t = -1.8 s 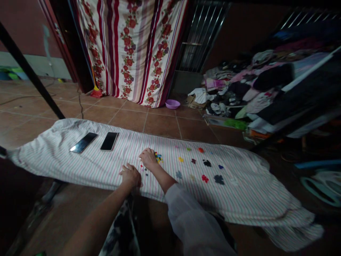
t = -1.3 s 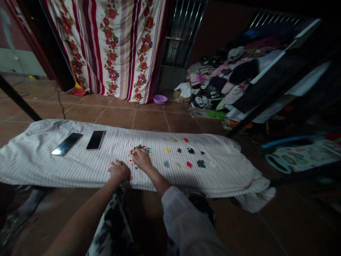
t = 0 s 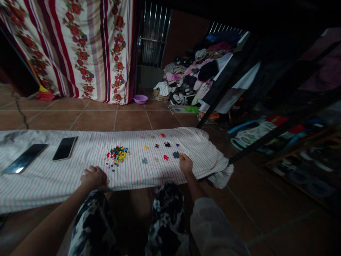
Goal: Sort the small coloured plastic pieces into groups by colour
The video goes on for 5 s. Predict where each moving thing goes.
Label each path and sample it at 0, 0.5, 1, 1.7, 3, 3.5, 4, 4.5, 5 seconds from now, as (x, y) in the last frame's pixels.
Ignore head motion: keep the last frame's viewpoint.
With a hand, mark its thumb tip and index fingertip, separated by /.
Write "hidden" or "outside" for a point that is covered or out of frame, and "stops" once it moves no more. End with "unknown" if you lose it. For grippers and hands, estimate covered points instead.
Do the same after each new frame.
small pale plastic piece: hidden hidden hidden (123, 160) (148, 159) (147, 159) hidden hidden hidden
small grey plastic piece: hidden hidden hidden hidden hidden hidden hidden (113, 168) (120, 168)
right hand: (182, 157)/(178, 155) (166, 157)/(163, 155) (121, 166)/(118, 164) (125, 162)/(122, 162) (150, 163)/(146, 161) (150, 164)/(145, 160) (148, 163)/(145, 159) (114, 171)/(113, 169) (121, 171)/(118, 170)

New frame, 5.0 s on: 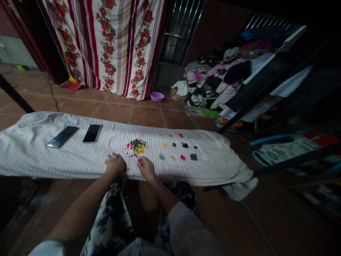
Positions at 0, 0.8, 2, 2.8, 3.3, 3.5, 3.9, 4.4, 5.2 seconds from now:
small grey plastic piece: (139, 160) (196, 163) hidden hidden hidden hidden hidden hidden hidden
small grey plastic piece: hidden hidden hidden (138, 157) (138, 158) (142, 158) (183, 155) (197, 162) hidden
right hand: (139, 163)/(137, 161) (198, 164)/(195, 162) (179, 156)/(177, 154) (139, 158)/(137, 158) (139, 159)/(138, 158) (142, 160)/(141, 160) (183, 156)/(182, 156) (198, 163)/(196, 162) (193, 161)/(190, 158)

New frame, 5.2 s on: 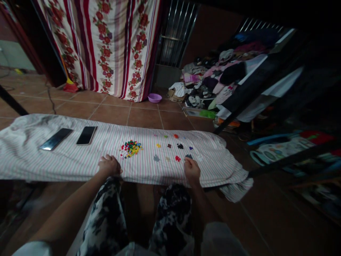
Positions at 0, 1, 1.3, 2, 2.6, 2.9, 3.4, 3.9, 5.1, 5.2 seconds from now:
small grey plastic piece: hidden (129, 155) (131, 156) (146, 153) (182, 159) (185, 160) (193, 161) hidden hidden hidden
right hand: (187, 162)/(184, 159) (131, 158)/(129, 157) (133, 159)/(130, 157) (147, 153)/(147, 153) (181, 158)/(182, 157) unknown

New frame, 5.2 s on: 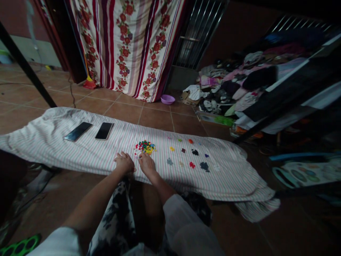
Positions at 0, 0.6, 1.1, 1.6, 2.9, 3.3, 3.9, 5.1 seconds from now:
small dark grey plastic piece: hidden hidden (139, 158) (144, 162) (209, 174) stops
left hand: (136, 171)/(126, 154) (137, 170)/(127, 154) (136, 170)/(126, 154) (134, 170)/(126, 154) (135, 170)/(127, 158) (133, 169)/(126, 157) (133, 169)/(125, 156) (133, 159)/(129, 151)
right hand: (139, 159)/(139, 158) (141, 160)/(139, 158) (139, 160)/(139, 160) (144, 163)/(144, 163) (211, 177)/(207, 174) (210, 176)/(206, 174) (196, 171)/(192, 166) (197, 173)/(195, 172)

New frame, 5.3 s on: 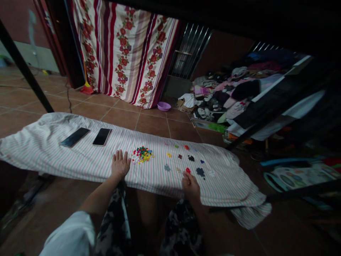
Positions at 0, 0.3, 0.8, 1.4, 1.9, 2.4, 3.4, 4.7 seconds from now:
small yellow plastic piece: hidden hidden hidden hidden hidden hidden (143, 159) (170, 153)
right hand: (184, 178)/(182, 174) (160, 167)/(154, 163) (136, 163)/(136, 155) (144, 167)/(142, 160) (150, 160)/(145, 158) (148, 154)/(144, 153) (145, 161)/(142, 162) (172, 154)/(169, 153)

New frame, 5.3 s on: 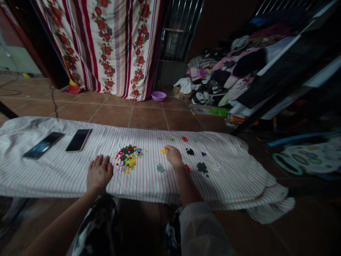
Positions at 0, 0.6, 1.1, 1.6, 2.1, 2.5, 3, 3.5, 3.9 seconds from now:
small yellow plastic piece: (146, 151) (146, 151) (145, 150) (151, 146) (166, 149) (165, 149) (163, 150) hidden hidden
right hand: (167, 150)/(163, 149) (154, 149)/(150, 148) (146, 152)/(144, 151) (153, 148)/(149, 148) (168, 149)/(164, 148) (168, 151)/(163, 148) (165, 148)/(162, 147) (146, 152)/(142, 151) (143, 153)/(138, 152)

